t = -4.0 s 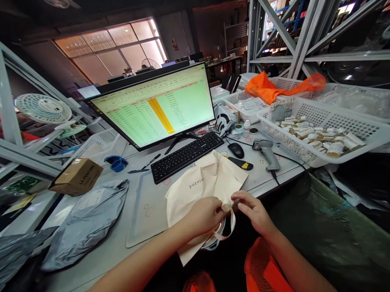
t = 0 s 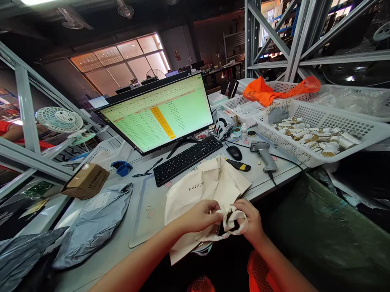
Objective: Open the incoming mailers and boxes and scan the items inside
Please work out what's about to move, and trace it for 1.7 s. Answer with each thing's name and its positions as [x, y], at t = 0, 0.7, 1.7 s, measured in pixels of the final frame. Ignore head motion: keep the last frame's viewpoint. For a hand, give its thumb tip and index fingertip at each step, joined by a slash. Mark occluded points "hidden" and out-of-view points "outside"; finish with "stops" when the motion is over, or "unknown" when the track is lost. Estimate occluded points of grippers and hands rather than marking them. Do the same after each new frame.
cream canvas tote bag: [203, 196] [203, 196] [168, 224]
left hand: [221, 218]/[216, 220] [209, 234]/[209, 226] [162, 227]/[163, 221]
right hand: [233, 211]/[231, 211] [237, 222]/[231, 223] [188, 213]/[189, 216]

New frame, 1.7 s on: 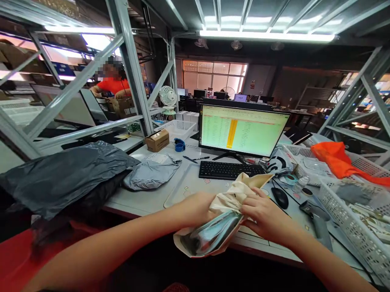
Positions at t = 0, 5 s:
cream canvas tote bag: [222, 213] [188, 199]
left hand: [221, 212]/[219, 208] [162, 199]/[171, 177]

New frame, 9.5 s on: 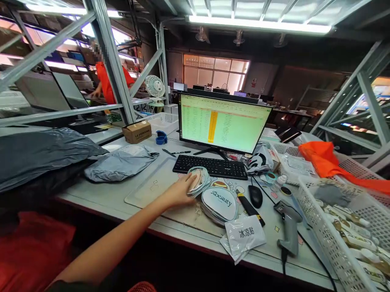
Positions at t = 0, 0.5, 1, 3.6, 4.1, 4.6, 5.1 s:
white sachet packets: [244, 236] [244, 236] [253, 230] [177, 210] [178, 219] [175, 214] [174, 213]
clear mint-trimmed pouch with beige contents: [197, 180] [163, 187] [158, 188] stops
grey barcode scanner: [289, 225] [289, 225] [289, 225] hidden hidden [279, 223] [283, 225]
left hand: [194, 199]/[196, 173] [151, 201]/[160, 185] [140, 253]/[149, 249] [174, 227]/[170, 206] [178, 223]/[177, 207] [172, 216]/[172, 197] [172, 214]/[173, 197]

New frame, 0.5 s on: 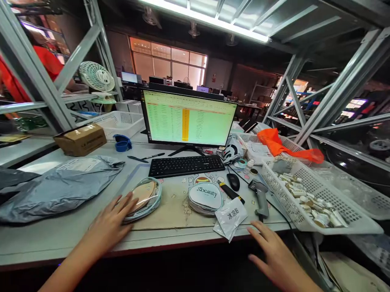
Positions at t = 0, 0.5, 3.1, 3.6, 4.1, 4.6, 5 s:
white sachet packets: [230, 218] [239, 211] [167, 218] [169, 227] [163, 223] stops
left hand: [130, 220]/[138, 199] [132, 280]/[142, 270] [169, 236]/[158, 217] [170, 231]/[165, 215] [161, 227]/[156, 207] stops
right hand: [256, 254]/[248, 230] [245, 222]/[239, 219] unknown

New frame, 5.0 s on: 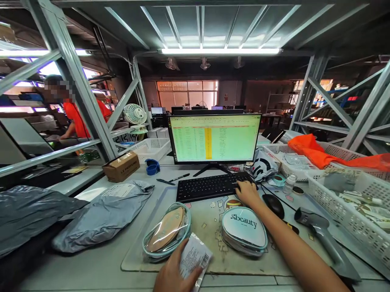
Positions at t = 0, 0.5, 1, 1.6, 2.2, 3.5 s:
white sachet packets: [195, 258] [194, 259] [196, 258] [196, 259] [200, 264] [194, 269]
left hand: [193, 268]/[187, 240] [192, 263]/[186, 240] [192, 266]/[188, 239] [195, 271]/[188, 240] [197, 278]/[191, 243] [186, 275]/[191, 244]
right hand: [235, 189]/[236, 186] [237, 191]/[237, 189] [239, 192]/[241, 186] [239, 193]/[242, 184] [226, 186]/[227, 180] [234, 196]/[235, 189]

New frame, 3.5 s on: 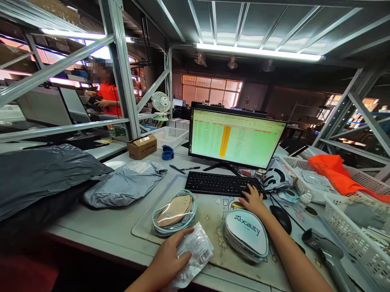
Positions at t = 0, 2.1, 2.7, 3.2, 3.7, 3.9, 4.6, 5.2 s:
clear mint-trimmed pouch with beige contents: [174, 213] [174, 213] [176, 212] [205, 185] [224, 188] [226, 192] [224, 194] [213, 185]
white oval 'beauty' pouch: [246, 234] [246, 234] [238, 228] [241, 231] stops
left hand: [185, 255]/[193, 230] [165, 263]/[165, 262] [168, 234]/[169, 208] [193, 203]/[194, 191] [219, 204]/[211, 178] [214, 204]/[215, 182] [221, 209]/[217, 180] [204, 183]/[215, 190]
right hand: [240, 198]/[242, 192] [268, 220]/[262, 214] [230, 237]/[235, 211] [221, 202]/[225, 179] [241, 196]/[246, 181] [240, 196]/[240, 184] [245, 190]/[240, 181] [222, 203]/[221, 195]

